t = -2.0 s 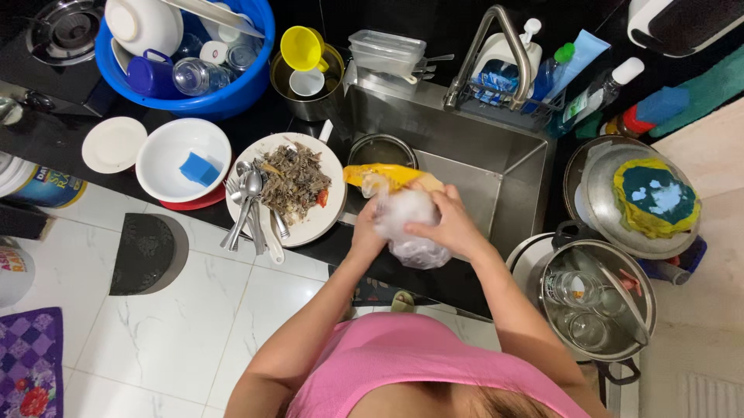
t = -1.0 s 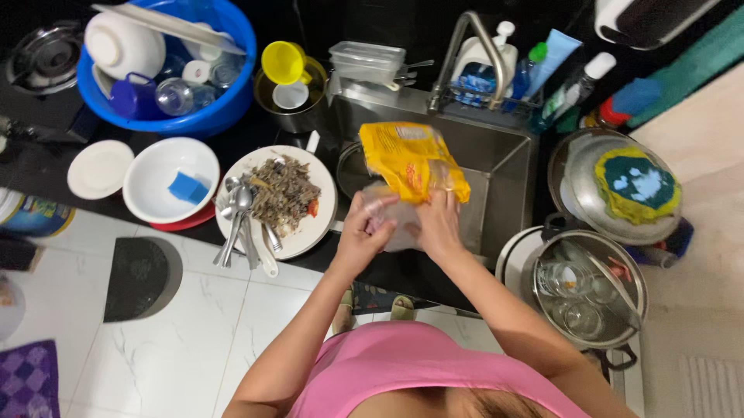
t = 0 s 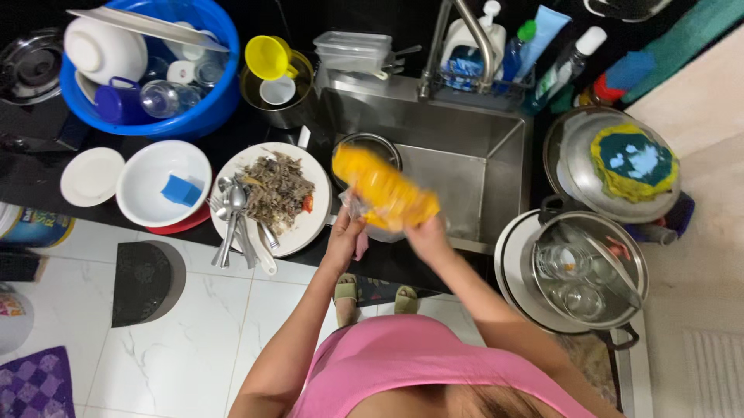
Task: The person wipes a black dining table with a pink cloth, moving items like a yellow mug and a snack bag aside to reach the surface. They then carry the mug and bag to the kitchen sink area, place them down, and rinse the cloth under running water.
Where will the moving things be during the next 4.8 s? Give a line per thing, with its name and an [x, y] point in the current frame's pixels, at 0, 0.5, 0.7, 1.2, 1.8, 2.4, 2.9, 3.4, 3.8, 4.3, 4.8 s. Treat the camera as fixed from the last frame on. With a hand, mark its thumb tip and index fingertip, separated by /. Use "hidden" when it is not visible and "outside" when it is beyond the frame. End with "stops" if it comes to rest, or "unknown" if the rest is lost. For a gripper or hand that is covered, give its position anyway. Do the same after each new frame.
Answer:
yellow snack bag: [384, 188] [393, 210] [400, 214] [424, 230] [378, 222] [430, 276] [468, 393] outside outside outside outside
clear plastic bag: [353, 211] [334, 204] [359, 234] [367, 234] [353, 228] [414, 271] [466, 395] outside outside outside outside
left hand: [361, 218]/[359, 198] [343, 219]/[331, 183] [345, 229]/[341, 189] [373, 253]/[388, 218] [413, 268]/[426, 243] [406, 303]/[425, 261] outside outside outside outside outside
right hand: [404, 215]/[409, 200] [434, 241]/[423, 227] [442, 233]/[429, 223] [430, 221]/[426, 225] [389, 224]/[376, 219] [405, 299]/[391, 288] [423, 394]/[414, 381] outside outside outside outside

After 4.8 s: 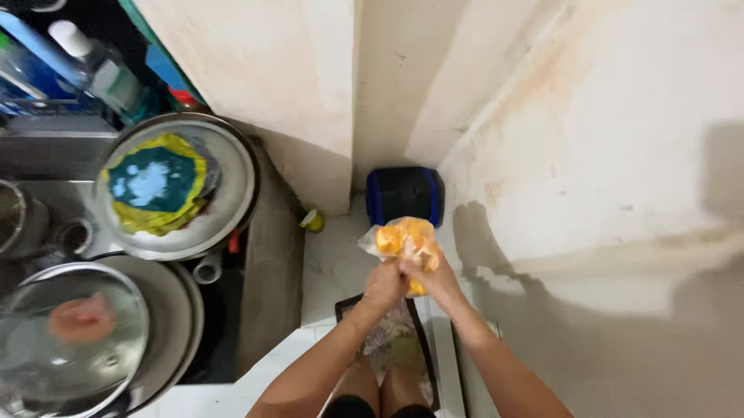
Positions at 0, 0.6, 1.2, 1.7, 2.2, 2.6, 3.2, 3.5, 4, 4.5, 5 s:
yellow snack bag: [407, 244] [395, 207] [398, 206] stops
clear plastic bag: [399, 242] [405, 204] stops
pink and green cloth: hidden hidden hidden [331, 331] outside outside outside [4, 186] [49, 170] [42, 159] [18, 176]
black trash bin swing lid: [405, 194] [409, 177] stops
left hand: [405, 274]/[404, 268] [373, 247]/[373, 239] [377, 244]/[375, 235] [317, 307]/[320, 298] outside outside outside [5, 182]/[1, 172] [34, 155]/[43, 153] [42, 170]/[47, 167] outside
right hand: [405, 264]/[416, 241] [398, 210]/[402, 206] [407, 205]/[411, 204] [356, 271]/[347, 262] outside outside [50, 143]/[44, 135] [9, 141]/[3, 105] outside [60, 151]/[65, 154] [29, 156]/[29, 157]

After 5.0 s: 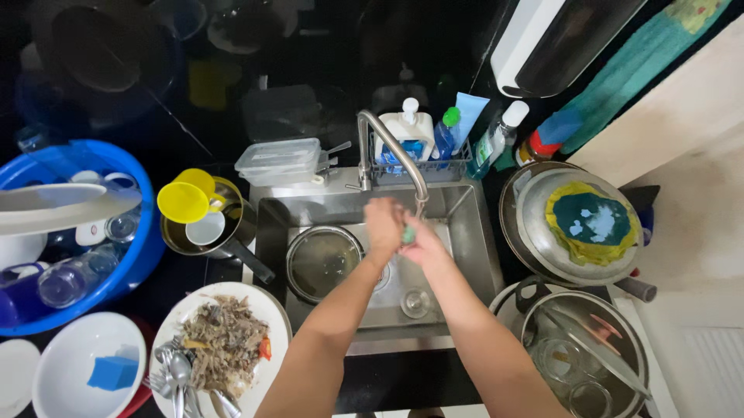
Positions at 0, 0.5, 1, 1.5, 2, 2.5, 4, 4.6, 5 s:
pink and green cloth: [407, 232] [424, 222] [412, 250] [424, 257] [444, 252] [441, 265] [417, 231] [405, 231] [403, 230]
left hand: [396, 210]/[391, 204] [368, 201]/[356, 179] [408, 245]/[422, 241] [412, 240]/[426, 243] [437, 246]/[443, 231] [435, 286]/[445, 247] [406, 207]/[413, 214] [356, 195]/[341, 179] [383, 208]/[372, 202]
right hand: [407, 215]/[401, 215] [406, 219]/[413, 222] [407, 254]/[407, 242] [581, 219]/[572, 202] [560, 224]/[558, 220] [458, 265]/[450, 246] [417, 204]/[417, 198] [395, 218]/[388, 218] [409, 212]/[399, 212]

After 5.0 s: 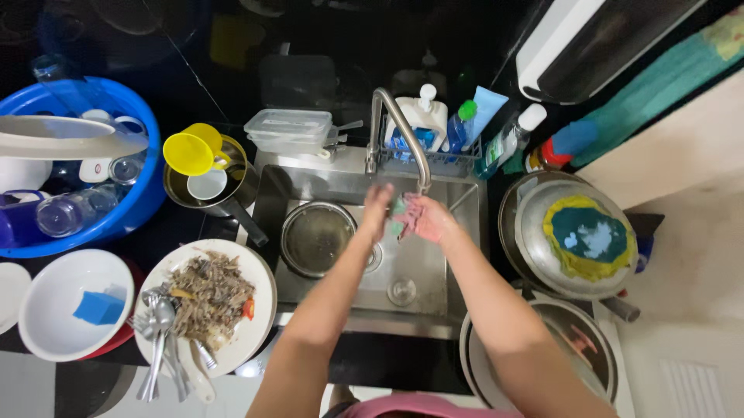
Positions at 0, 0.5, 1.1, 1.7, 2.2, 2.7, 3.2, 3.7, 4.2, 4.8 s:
pink and green cloth: [405, 215] [393, 230] [385, 254] [391, 254] [396, 254] [374, 238] [384, 263] [379, 269] [373, 276] [374, 237]
left hand: [388, 190]/[379, 183] [371, 220]/[382, 220] [375, 218]/[389, 224] [380, 225]/[391, 234] [381, 228]/[399, 250] [360, 219]/[364, 228] [383, 231]/[390, 238] [376, 232]/[380, 238] [375, 228]/[384, 241] [360, 217]/[367, 223]
right hand: [413, 198]/[403, 197] [397, 216]/[398, 212] [374, 221]/[380, 230] [373, 232]/[383, 241] [388, 203]/[390, 216] [380, 235]/[373, 226] [369, 229]/[380, 235] [364, 234]/[375, 241] [364, 230]/[375, 239] [375, 228]/[377, 228]

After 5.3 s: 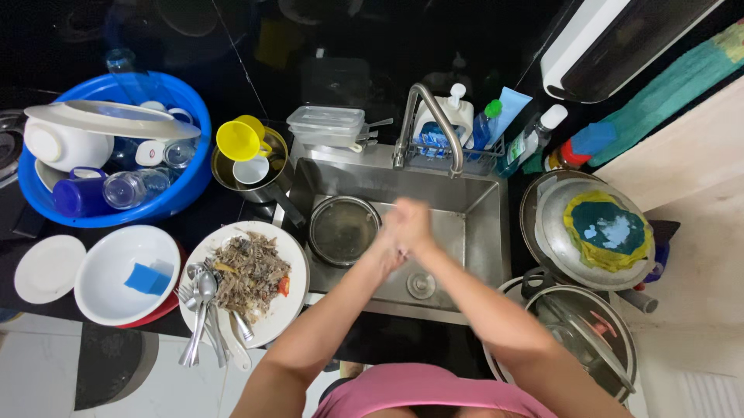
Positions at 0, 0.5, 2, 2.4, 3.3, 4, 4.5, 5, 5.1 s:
pink and green cloth: [402, 248] [411, 250] hidden hidden [389, 226] [401, 249] [406, 238] [401, 229] [406, 230]
left hand: [401, 218]/[407, 225] [409, 220]/[417, 224] [405, 217]/[410, 220] [402, 221]/[408, 224] [369, 210]/[378, 207] [403, 221]/[407, 226] [404, 230]/[416, 243] [401, 225]/[399, 222] [400, 220]/[396, 217]
right hand: [392, 216]/[404, 223] [405, 207]/[413, 215] [394, 210]/[406, 218] [386, 221]/[395, 225] [417, 223]/[409, 217] [390, 211]/[398, 219] [419, 189]/[421, 183] [414, 221]/[417, 211] [415, 229]/[420, 226]

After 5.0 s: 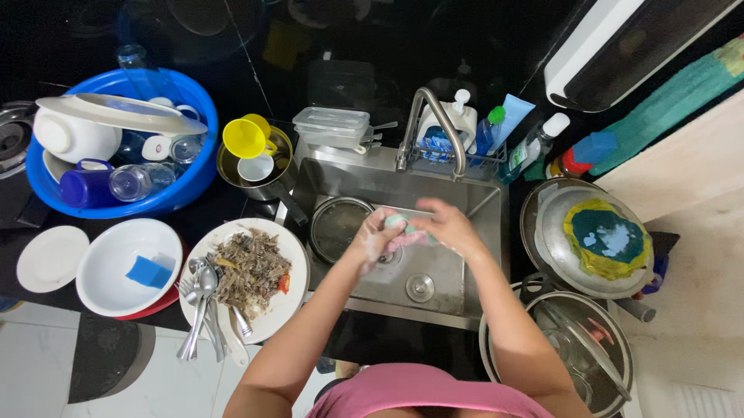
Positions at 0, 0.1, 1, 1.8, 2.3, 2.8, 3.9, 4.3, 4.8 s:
pink and green cloth: [401, 229] [405, 230] [397, 237] [392, 239] [392, 225] [390, 235] [422, 210] [423, 210] [461, 201]
left hand: [402, 224]/[399, 222] [400, 219]/[396, 216] [401, 210]/[411, 222] [400, 219]/[409, 227] [388, 218]/[393, 216] [389, 216]/[403, 225] [386, 158]/[383, 162] [412, 196]/[425, 200] [451, 192]/[447, 193]
right hand: [414, 220]/[417, 211] [415, 228]/[419, 226] [396, 211]/[407, 220] [385, 224]/[395, 233] [411, 224]/[413, 228] [388, 214]/[392, 227] [430, 184]/[430, 190] [415, 175]/[426, 181] [463, 188]/[459, 190]

